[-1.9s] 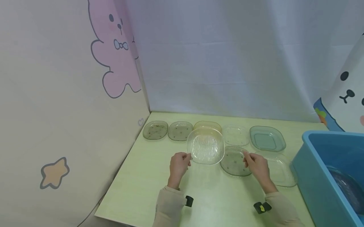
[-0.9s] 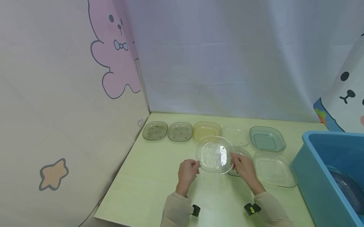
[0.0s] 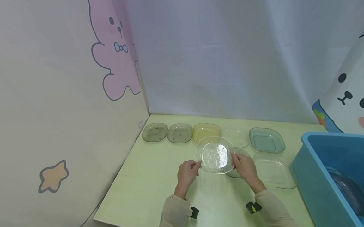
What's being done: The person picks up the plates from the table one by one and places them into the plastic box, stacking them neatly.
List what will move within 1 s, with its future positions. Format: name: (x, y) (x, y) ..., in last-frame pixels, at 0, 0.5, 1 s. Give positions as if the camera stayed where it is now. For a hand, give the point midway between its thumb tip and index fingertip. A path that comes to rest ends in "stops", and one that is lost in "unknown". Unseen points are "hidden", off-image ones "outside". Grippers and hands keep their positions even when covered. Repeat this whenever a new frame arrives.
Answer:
clear textured plate: (216, 154) (219, 150) (223, 145)
right hand: (231, 159) (235, 154) (240, 148)

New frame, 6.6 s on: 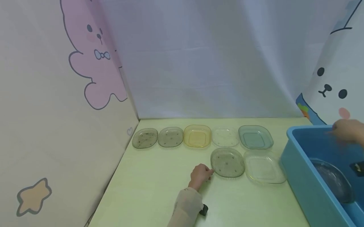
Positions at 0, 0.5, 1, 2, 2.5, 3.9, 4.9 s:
smoky gray patterned plate: (227, 163) (227, 163) (227, 163) (227, 163) (226, 162) (209, 150) (211, 155)
left hand: (212, 174) (210, 172) (209, 168) (211, 169) (211, 170) (192, 157) (193, 160)

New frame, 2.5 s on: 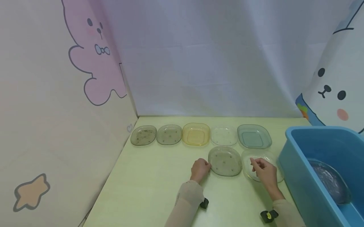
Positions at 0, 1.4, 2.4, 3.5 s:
smoky gray patterned plate: (225, 161) (208, 149) (210, 153) (210, 150)
left hand: (209, 168) (191, 155) (192, 158) (193, 158)
right hand: (251, 162) (235, 158) (229, 157) (229, 152)

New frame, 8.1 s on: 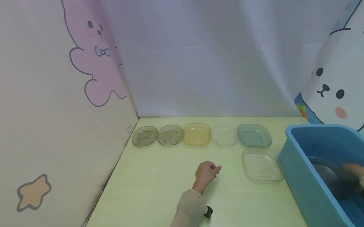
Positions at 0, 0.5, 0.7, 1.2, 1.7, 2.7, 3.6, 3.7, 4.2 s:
clear yellow-rimmed plate: (262, 165) (262, 165) (262, 165) (262, 165) (262, 165) (256, 169) (201, 162) (199, 161) (200, 150)
left hand: (219, 170) (234, 168) (236, 169) (238, 168) (242, 173) (236, 173) (184, 169) (183, 168) (181, 159)

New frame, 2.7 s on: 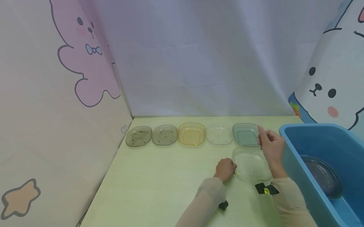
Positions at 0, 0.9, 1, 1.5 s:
clear yellow-rimmed plate: (252, 164) (200, 159) (198, 158) (199, 147)
left hand: (233, 168) (183, 167) (181, 166) (180, 157)
right hand: (258, 133) (252, 146) (250, 147) (240, 149)

